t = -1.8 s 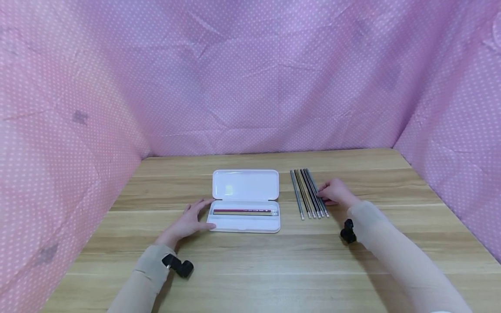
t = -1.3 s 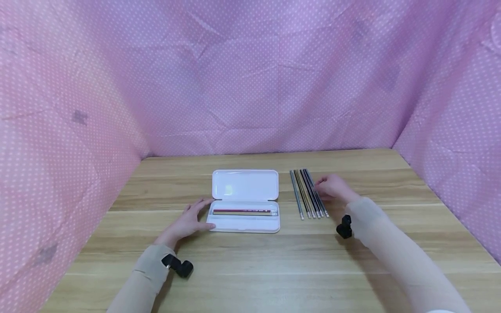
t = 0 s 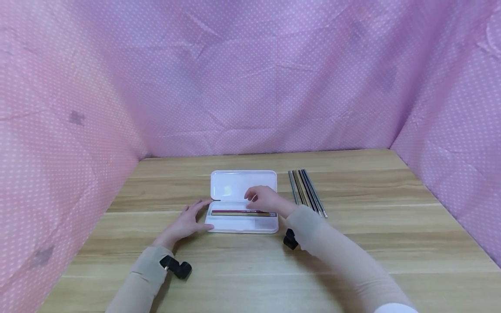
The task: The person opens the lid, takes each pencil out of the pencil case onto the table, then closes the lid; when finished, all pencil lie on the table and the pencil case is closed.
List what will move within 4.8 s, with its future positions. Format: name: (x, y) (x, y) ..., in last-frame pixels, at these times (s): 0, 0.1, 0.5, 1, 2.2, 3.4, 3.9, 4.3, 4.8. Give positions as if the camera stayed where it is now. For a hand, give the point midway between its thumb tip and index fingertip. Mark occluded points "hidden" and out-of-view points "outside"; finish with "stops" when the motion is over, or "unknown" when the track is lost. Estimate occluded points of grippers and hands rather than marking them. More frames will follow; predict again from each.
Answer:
red pencil: (243, 211) (243, 211) (243, 211) (242, 213) (241, 212) (247, 212) (270, 200) (290, 185) (314, 180)
right hand: (243, 205) (242, 208) (239, 216) (241, 217) (238, 217) (245, 217) (267, 204) (287, 186) (311, 180)

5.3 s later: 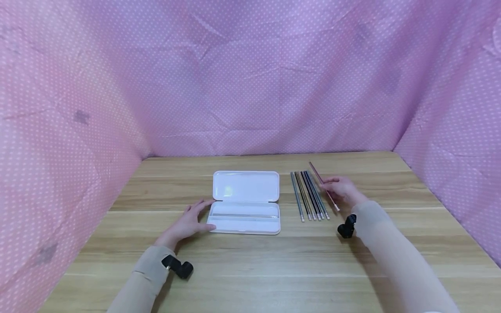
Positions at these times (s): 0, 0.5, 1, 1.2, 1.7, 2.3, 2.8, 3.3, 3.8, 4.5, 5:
right hand: (321, 186) (321, 191) (321, 191) (320, 191) (321, 195) (321, 195) (321, 194) (311, 188) (274, 190) (244, 209) (244, 215)

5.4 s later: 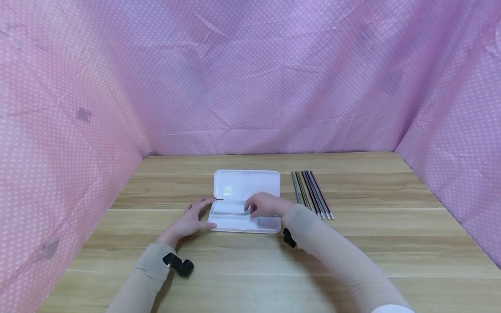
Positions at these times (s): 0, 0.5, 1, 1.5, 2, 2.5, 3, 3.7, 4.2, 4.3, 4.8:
pale yellow pencil: (246, 213) (246, 214) (246, 213) (247, 212) (244, 205) (255, 192) (278, 190) (315, 185) (330, 188) stops
right hand: (246, 217) (248, 218) (247, 217) (246, 215) (244, 209) (254, 197) (275, 191) (314, 182) (328, 186) stops

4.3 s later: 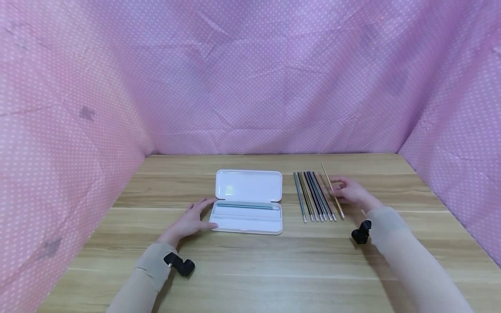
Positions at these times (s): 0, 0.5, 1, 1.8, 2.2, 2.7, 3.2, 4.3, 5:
right hand: (331, 188) (331, 190) (328, 192) (328, 193) (327, 194) (328, 193) (319, 183) (250, 201) (245, 215)

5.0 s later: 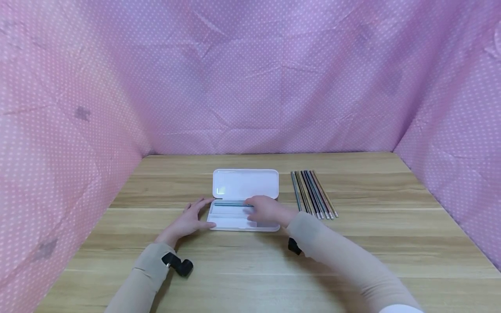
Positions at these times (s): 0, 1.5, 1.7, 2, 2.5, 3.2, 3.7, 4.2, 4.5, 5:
teal blue pencil: (245, 204) (244, 209) (244, 208) (245, 204) (247, 200) (276, 190) (305, 184) (329, 182) (338, 183) (338, 185)
right hand: (243, 214) (243, 214) (243, 213) (243, 208) (247, 205) (275, 193) (305, 188) (329, 186) (337, 185) (335, 188)

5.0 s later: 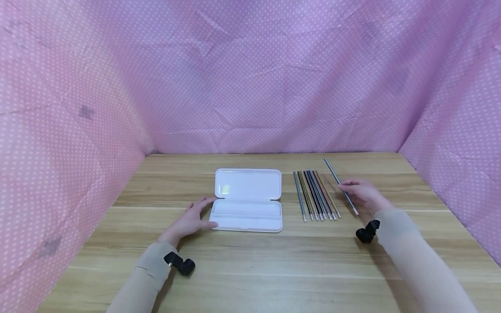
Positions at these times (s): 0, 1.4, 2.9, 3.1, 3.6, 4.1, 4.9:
teal blue pencil: (341, 186) (335, 193) stops
right hand: (338, 189) (334, 194) (334, 195) (334, 194) (327, 187) (298, 185) (256, 202)

